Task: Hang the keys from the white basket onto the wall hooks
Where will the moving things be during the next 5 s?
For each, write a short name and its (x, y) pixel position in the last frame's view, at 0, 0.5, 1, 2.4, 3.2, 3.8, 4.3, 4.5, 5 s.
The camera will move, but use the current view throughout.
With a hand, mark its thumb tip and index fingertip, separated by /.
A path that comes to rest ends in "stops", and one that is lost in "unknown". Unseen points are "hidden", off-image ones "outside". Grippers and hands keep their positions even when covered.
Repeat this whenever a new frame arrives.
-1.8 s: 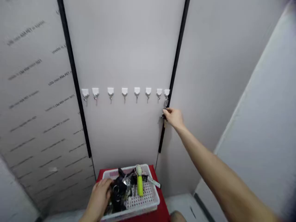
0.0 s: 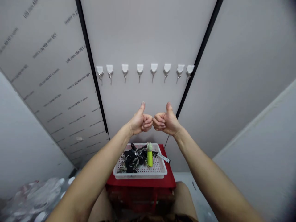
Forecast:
large bunch of black-headed keys: hidden hidden hidden (171, 107) (186, 87) stops
black-headed keys on a small ring: hidden hidden hidden hidden hidden hidden (132, 151) (135, 147) (154, 118)
left hand: (143, 103)/(145, 122) (130, 151)/(131, 151) (128, 157)/(132, 155) (168, 112)/(168, 103) (149, 128)/(150, 122) (130, 160)/(133, 158) (129, 150)/(132, 147) (134, 143)/(135, 138) (152, 123)/(153, 117)
right hand: (169, 103)/(165, 121) (140, 149)/(141, 151) (140, 160)/(139, 159) (175, 98)/(174, 100) (192, 90)/(190, 88) (138, 164)/(135, 160) (138, 154)/(134, 151) (138, 144)/(134, 144) (157, 111)/(155, 114)

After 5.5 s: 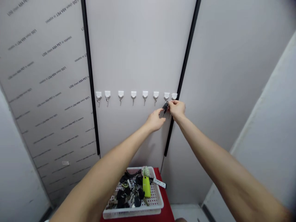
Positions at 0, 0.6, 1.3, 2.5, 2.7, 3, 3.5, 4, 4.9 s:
bunch of black and silver keys: hidden hidden hidden (132, 166) (133, 169) (132, 168) (135, 161) (147, 138) (155, 108)
left hand: (164, 120)/(163, 110) (125, 171)/(127, 164) (123, 182)/(124, 184) (131, 162)/(131, 160) (132, 163)/(132, 161) (131, 163)/(131, 161) (134, 157)/(134, 155) (143, 137)/(143, 135) (132, 173)/(133, 166)
right hand: (168, 103)/(166, 104) (145, 154)/(141, 151) (129, 184)/(130, 187) unknown

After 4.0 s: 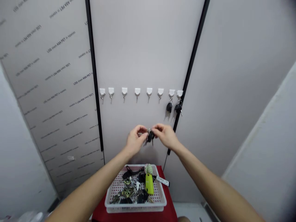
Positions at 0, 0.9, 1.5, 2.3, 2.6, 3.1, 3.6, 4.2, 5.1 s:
bunch of black and silver keys: (150, 136) (159, 106) stops
lanyard keychain with neon yellow fob: (149, 179) (149, 179) (148, 184) (142, 173) (141, 152) (146, 131) stops
black key with silver clip: hidden hidden hidden hidden (141, 178) (141, 178) (141, 178) (139, 179) (137, 170)
left hand: (146, 135)/(147, 132) (135, 170)/(136, 163) (133, 182)/(136, 178) (146, 166)/(148, 162) (146, 143)/(145, 138) (150, 121)/(151, 121) (135, 161)/(137, 155) (132, 192)/(134, 187) (132, 166)/(136, 164)
right hand: (152, 130)/(151, 132) (151, 148)/(148, 145) (142, 173)/(141, 171) (142, 150)/(141, 142) (144, 120)/(141, 122) (147, 100)/(148, 105) (146, 144)/(144, 140) (142, 181)/(140, 179) (141, 176)/(139, 177)

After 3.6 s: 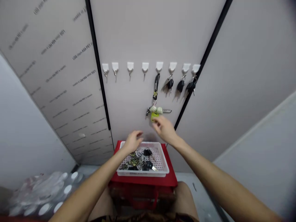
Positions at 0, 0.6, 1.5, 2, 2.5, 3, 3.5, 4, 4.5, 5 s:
black key with silver clip: (148, 152) (145, 154) (144, 146) (143, 145) (140, 130) (144, 88) (141, 93) stops
key bunch with silver clip: (148, 166) (148, 166) (148, 166) (148, 166) (148, 166) (148, 166) (148, 166) (143, 165) (141, 150) (137, 149)
left hand: (142, 139)/(143, 134) (138, 163)/(140, 160) (139, 143)/(143, 141) (141, 145)/(141, 141) (138, 135)/(142, 126) (141, 97)/(146, 87) (132, 139)/(133, 131) (135, 166)/(140, 162) (140, 158)/(141, 149) (138, 145)/(140, 147)
right hand: (153, 124)/(151, 120) (147, 156)/(146, 154) (147, 151)/(146, 152) (146, 151)/(143, 149) (142, 126)/(142, 124) (144, 79)/(146, 78) (143, 124)/(140, 119) (146, 165)/(145, 163) (143, 145)/(142, 143) (143, 144)/(140, 142)

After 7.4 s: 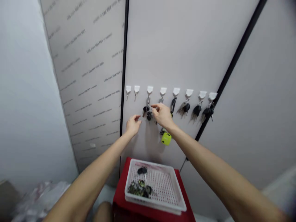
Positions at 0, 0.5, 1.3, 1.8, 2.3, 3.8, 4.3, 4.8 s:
ring of brass and silver keys: (139, 189) (139, 189) (139, 189) (139, 189) (139, 189) (136, 189) (145, 185) (156, 166)
small black-headed key set: (142, 170) (145, 171) (146, 161) (137, 115) (132, 119) (145, 197) stops
left hand: (141, 122)/(141, 118) (141, 174)/(146, 171) (145, 166)/(146, 159) (137, 118)/(137, 117) (131, 112)/(131, 107) (112, 174)/(113, 171) (142, 180)/(146, 172) (154, 166)/(155, 166)
right hand: (153, 111)/(149, 109) (148, 174)/(143, 170) (146, 159)/(146, 157) (141, 111)/(140, 110) (139, 99)/(136, 96) (143, 188)/(143, 183) (152, 172)/(151, 170) (156, 153)/(155, 149)

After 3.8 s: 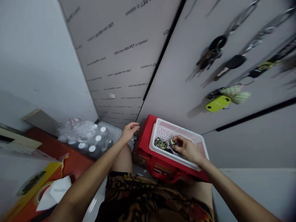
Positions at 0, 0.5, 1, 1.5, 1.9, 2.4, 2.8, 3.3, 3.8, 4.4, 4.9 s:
ring of brass and silver keys: (164, 144) (184, 147) (213, 135) (206, 114) (212, 39) (208, 32) (205, 36) stops
small black-headed key set: (169, 151) (169, 151) (169, 151) (169, 151) (169, 151) (169, 151) (169, 151) (173, 146) (182, 124) (200, 21) (188, 10)
left hand: (138, 127)/(139, 125) (181, 142)/(186, 136) (207, 134)/(208, 133) (222, 103)/(220, 104) (237, 7)/outside unknown
right hand: (173, 146)/(172, 142) (197, 138)/(193, 135) (230, 121)/(226, 115) (219, 105)/(210, 101) (254, 1)/(255, 3) outside (185, 150)/(180, 148) (185, 152)/(181, 150) (194, 125)/(188, 123) outside outside

